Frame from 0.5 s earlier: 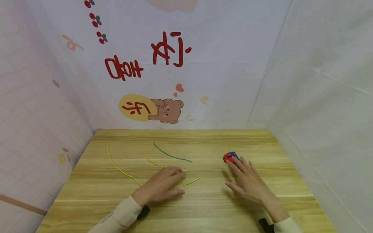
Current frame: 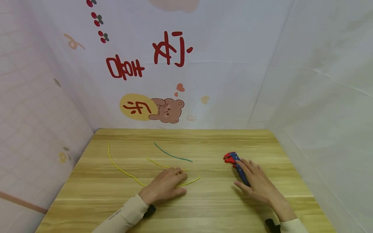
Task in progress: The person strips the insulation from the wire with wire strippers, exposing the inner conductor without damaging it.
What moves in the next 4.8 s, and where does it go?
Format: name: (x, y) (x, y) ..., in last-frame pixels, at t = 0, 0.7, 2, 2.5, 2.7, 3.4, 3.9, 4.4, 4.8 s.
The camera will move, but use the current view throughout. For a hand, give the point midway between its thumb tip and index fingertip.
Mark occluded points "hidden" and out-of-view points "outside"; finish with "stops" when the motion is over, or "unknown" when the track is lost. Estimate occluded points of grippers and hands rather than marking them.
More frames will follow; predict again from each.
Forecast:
left hand: (186, 186) (185, 188) (185, 188) (185, 188) (185, 188) (182, 184) (180, 178) (177, 173) (177, 171)
right hand: (237, 173) (244, 173) (244, 177) (244, 176) (245, 176) (246, 177) (242, 176) (234, 170) (230, 169)

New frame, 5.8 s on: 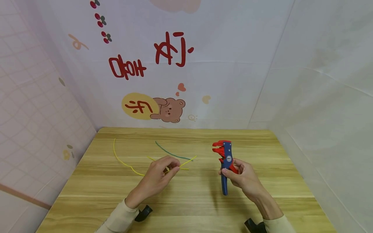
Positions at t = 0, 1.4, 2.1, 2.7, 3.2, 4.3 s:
red and blue wire stripper: (227, 162) (220, 163) (221, 167) (219, 171) (216, 174) (213, 176)
right hand: (223, 168) (215, 166) (213, 177) (212, 183) (210, 185) (207, 186)

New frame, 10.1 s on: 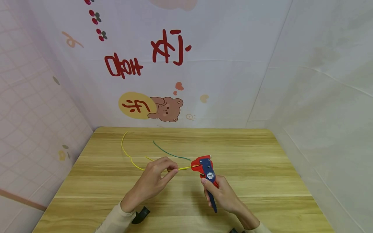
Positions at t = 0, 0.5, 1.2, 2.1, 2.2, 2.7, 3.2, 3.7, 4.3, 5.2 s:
red and blue wire stripper: (210, 176) (210, 174) (209, 174) (211, 174) (211, 175) (214, 173) (214, 172) (217, 172) (220, 170) (220, 169)
long yellow wire: (135, 165) (135, 166) (134, 166) (135, 165) (134, 166) (132, 168) (131, 168) (133, 171) (133, 174) (132, 176)
left hand: (177, 174) (177, 174) (175, 173) (176, 174) (176, 174) (174, 173) (172, 174) (174, 179) (174, 184) (171, 188)
right hand: (201, 187) (203, 186) (202, 186) (205, 188) (205, 187) (206, 184) (206, 182) (208, 181) (211, 179) (212, 179)

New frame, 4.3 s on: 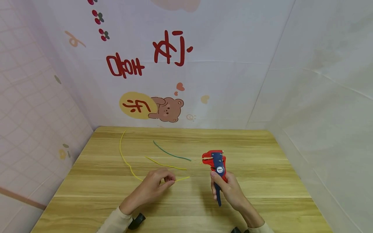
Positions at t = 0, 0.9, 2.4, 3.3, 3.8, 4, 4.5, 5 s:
left hand: (174, 184) (171, 188) (171, 191) (172, 190) (170, 185) (169, 183) (167, 174) (167, 168)

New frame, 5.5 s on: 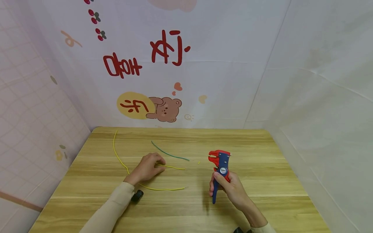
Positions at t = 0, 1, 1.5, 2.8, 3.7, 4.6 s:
red and blue wire stripper: (223, 171) (223, 171) (224, 171) (221, 171) (215, 174) (213, 176)
short yellow wire: (165, 166) (166, 168) (166, 164) (173, 162) (178, 164) (180, 163)
left hand: (164, 168) (163, 170) (163, 166) (170, 166) (175, 167) (177, 167)
right hand: (214, 179) (214, 179) (214, 180) (212, 180) (206, 183) (205, 188)

